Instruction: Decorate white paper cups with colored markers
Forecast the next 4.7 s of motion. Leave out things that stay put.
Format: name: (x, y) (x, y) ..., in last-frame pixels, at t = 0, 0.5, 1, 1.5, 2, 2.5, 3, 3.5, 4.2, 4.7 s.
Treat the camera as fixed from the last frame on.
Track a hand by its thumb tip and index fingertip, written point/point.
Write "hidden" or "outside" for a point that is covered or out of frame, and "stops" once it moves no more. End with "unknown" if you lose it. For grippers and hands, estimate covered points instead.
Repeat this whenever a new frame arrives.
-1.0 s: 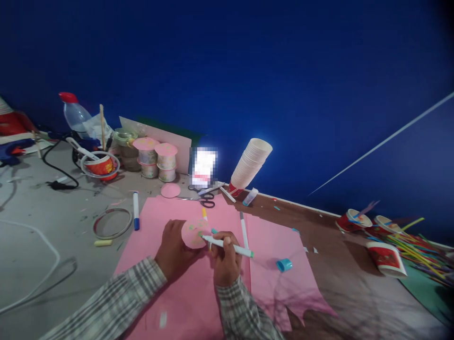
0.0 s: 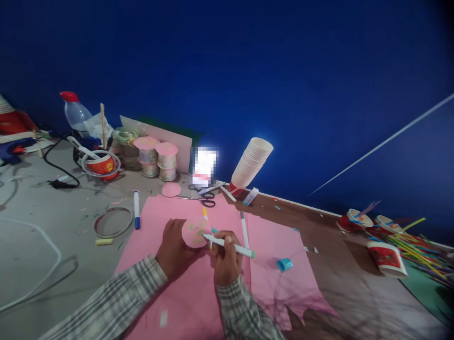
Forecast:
right hand: (229, 236)/(215, 238) (229, 236)/(215, 237) (229, 236)/(215, 238) (228, 237)/(214, 239) (229, 237)/(214, 239) (229, 238)/(216, 237) (218, 243)/(210, 240) (217, 243)/(210, 241) (221, 241)/(212, 241) (221, 240)/(212, 240)

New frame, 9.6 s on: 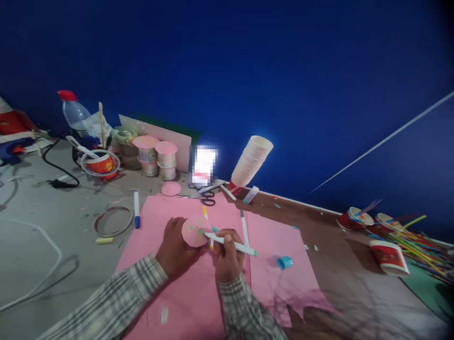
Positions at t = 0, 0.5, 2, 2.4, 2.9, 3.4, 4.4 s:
white marker with green end: (231, 245) (235, 240) (234, 240) (236, 239) (236, 236) (219, 246) (216, 241)
decorated paper cup with pink lid: (194, 233) (195, 233) (194, 233) (195, 232) (188, 226) (187, 228) (197, 226)
left hand: (205, 243)/(200, 239) (206, 241)/(200, 234) (205, 244)/(202, 235) (205, 242)/(202, 228) (184, 224)/(187, 229) (174, 221)/(195, 219) (191, 232)/(200, 214)
right hand: (227, 235)/(217, 237) (233, 234)/(225, 225) (230, 231)/(221, 231) (233, 230)/(223, 229) (236, 229)/(226, 225) (209, 241)/(210, 225) (211, 236)/(209, 224)

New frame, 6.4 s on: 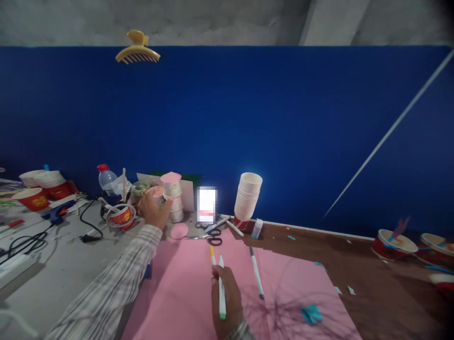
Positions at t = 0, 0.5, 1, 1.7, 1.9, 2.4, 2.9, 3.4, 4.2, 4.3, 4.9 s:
white marker with green end: hidden (225, 287) (227, 283) (220, 281) (218, 280) (218, 278) (226, 280) (238, 282) (226, 287) (225, 284) (224, 306)
white paper cup: (250, 184) (250, 184) (250, 184) (250, 184) (250, 184) (250, 184) (252, 176) (208, 256) (209, 283) (208, 282) (202, 281)
left hand: (171, 200)/(160, 189) (187, 265)/(193, 267) (192, 277)/(194, 277) (188, 240)/(186, 221) (183, 239)/(186, 227) (236, 189)/(243, 181) (249, 174)/(249, 173) (196, 260)/(202, 261) (216, 313)/(216, 268) (216, 315)/(216, 270) (200, 287)/(205, 260)

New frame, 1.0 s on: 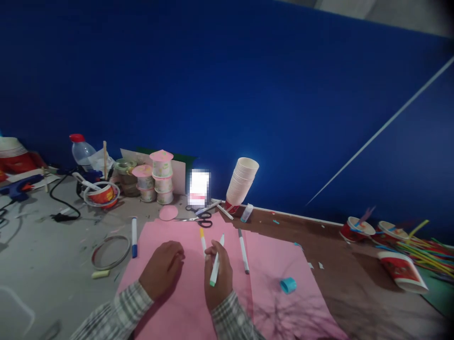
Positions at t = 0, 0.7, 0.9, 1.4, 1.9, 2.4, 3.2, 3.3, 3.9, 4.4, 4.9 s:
white marker with green end: (216, 262) (209, 259) (207, 259) (207, 257) (216, 259) (228, 261) (217, 265) (216, 263) (216, 282) (216, 279) (215, 276)
white paper cup: (246, 169) (246, 169) (246, 169) (246, 169) (250, 160) (200, 236) (200, 261) (199, 260) (193, 260) stops
left hand: (181, 256)/(184, 256) (177, 222)/(175, 204) (172, 220)/(175, 209) (232, 173)/(241, 165) (246, 159)/(246, 158) (187, 241)/(193, 242) (207, 288)/(208, 248) (207, 290)/(207, 250) (191, 265)/(196, 241) unknown
right hand: (210, 257)/(211, 241) (202, 261)/(206, 240) (199, 262)/(202, 240) (200, 257)/(205, 239) unknown

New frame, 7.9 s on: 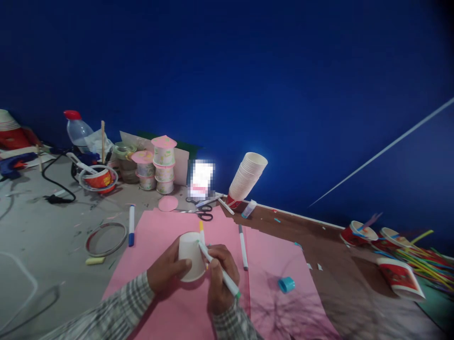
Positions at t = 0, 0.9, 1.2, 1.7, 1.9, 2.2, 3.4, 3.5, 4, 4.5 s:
white marker with green end: (219, 269) (222, 268) (214, 275) (214, 275) (219, 269) (222, 270) (220, 269) (222, 269) (219, 264) (211, 278)
left hand: (192, 262)/(197, 238) (190, 260)/(195, 233) (189, 260)/(195, 234) (189, 260)/(194, 234) (188, 260)/(194, 234) (188, 260)/(194, 235) (189, 261)/(195, 235) (189, 261)/(195, 235) (186, 253)/(195, 232) (194, 265)/(197, 240)
right hand: (215, 260)/(208, 256) (219, 257)/(211, 255) (210, 266)/(204, 261) (210, 264)/(204, 261) (216, 259)/(208, 255) (218, 258)/(210, 255) (217, 259)/(209, 255) (219, 258)/(211, 255) (216, 259)/(214, 242) (206, 270)/(202, 258)

